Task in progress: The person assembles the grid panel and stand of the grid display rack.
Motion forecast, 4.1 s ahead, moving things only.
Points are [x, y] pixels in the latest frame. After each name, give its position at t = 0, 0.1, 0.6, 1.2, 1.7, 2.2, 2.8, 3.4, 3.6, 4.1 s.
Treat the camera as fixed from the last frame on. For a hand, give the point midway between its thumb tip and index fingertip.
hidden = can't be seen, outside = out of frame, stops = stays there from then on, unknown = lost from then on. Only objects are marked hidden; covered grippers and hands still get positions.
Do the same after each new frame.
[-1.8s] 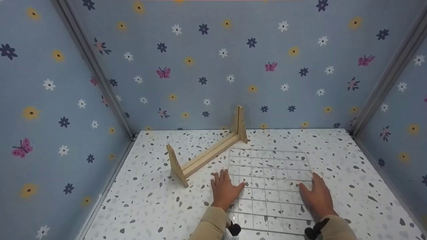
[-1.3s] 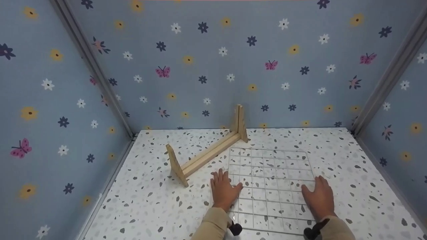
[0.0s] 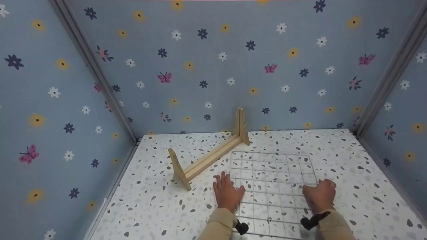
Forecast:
white wire grid panel: [272, 189] [272, 190] [272, 185] [269, 179] [267, 173] [267, 168] [265, 163] [265, 159] [265, 158] [265, 155]
left hand: [230, 175] [230, 175] [230, 175] [224, 168] [222, 163] [220, 158] [218, 155] [217, 151] [216, 149] [215, 147]
right hand: [309, 184] [308, 184] [308, 179] [306, 171] [304, 166] [305, 159] [303, 153] [303, 148] [303, 147] [302, 144]

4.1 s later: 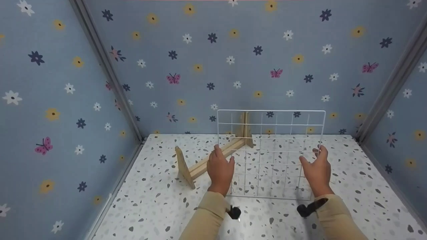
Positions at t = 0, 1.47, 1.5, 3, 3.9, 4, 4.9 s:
right hand: [306, 147] [306, 143] [306, 142] [306, 141] [307, 142] [307, 143] [273, 154]

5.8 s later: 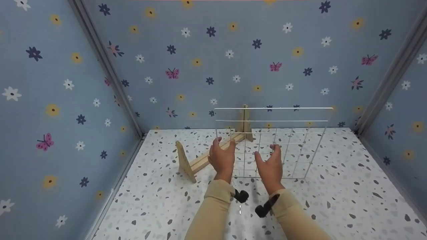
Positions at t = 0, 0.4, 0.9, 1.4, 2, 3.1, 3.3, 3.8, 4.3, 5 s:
white wire grid panel: [270, 147] [269, 147] [270, 147] [270, 147] [272, 145] [283, 140] [284, 141] [290, 143] stops
wooden rack stand: [206, 159] [206, 159] [206, 159] [206, 159] [206, 159] [206, 159] [206, 159] [206, 159] [206, 159] [221, 151]
left hand: [223, 135] [222, 135] [223, 135] [223, 135] [222, 133] [201, 122] [193, 120] [178, 124] [177, 137] [176, 139]
right hand: [259, 145] [258, 144] [258, 144] [258, 141] [260, 137] [273, 132] [275, 132] [280, 133] stops

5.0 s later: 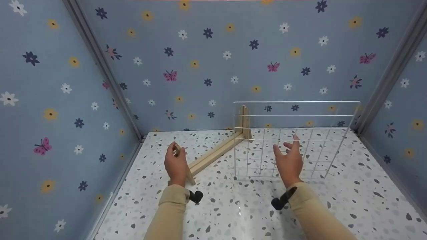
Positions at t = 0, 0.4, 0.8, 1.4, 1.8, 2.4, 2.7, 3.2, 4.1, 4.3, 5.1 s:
white wire grid panel: [288, 145] [289, 145] [288, 145] [290, 144] [289, 143] [293, 142] [294, 142] [296, 141] [299, 134] [300, 132] [302, 122]
wooden rack stand: [216, 153] [216, 152] [214, 152] [217, 154] [221, 156] [231, 160] [235, 161] [242, 163] [249, 165] [251, 166] [255, 168]
left hand: [174, 141] [174, 142] [174, 142] [175, 142] [179, 141] [188, 141] [192, 141] [198, 141] [204, 141] stops
right hand: [280, 136] [281, 137] [279, 137] [281, 136] [280, 135] [283, 134] [284, 134] [287, 133] [290, 126] [290, 125] [292, 116]

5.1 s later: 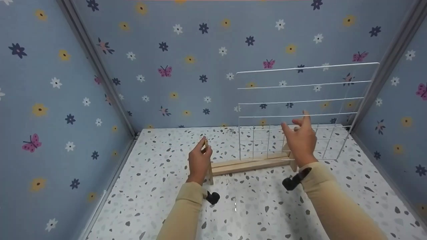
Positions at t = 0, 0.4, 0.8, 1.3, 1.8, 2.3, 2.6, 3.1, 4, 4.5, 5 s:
white wire grid panel: [298, 119] [298, 113] [297, 108] [298, 101] [297, 96] [294, 89] [290, 86] [280, 84] [268, 87] [264, 90] [261, 92]
right hand: [288, 113] [288, 108] [287, 103] [288, 97] [288, 92] [285, 85] [280, 81] [272, 79] [261, 82] [256, 86] [253, 87]

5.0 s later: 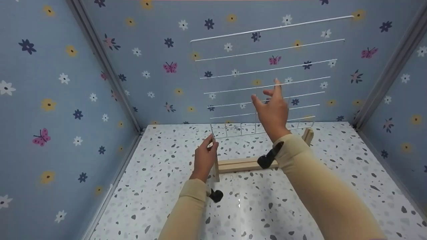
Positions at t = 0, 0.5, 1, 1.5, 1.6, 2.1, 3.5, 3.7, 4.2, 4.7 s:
white wire grid panel: [267, 89] [266, 92] [267, 94] [266, 96] [266, 97] [265, 100] [266, 109] [266, 110] [265, 113] [264, 118]
right hand: [259, 84] [258, 87] [259, 89] [259, 91] [258, 92] [258, 95] [259, 103] [259, 104] [259, 107] [258, 111]

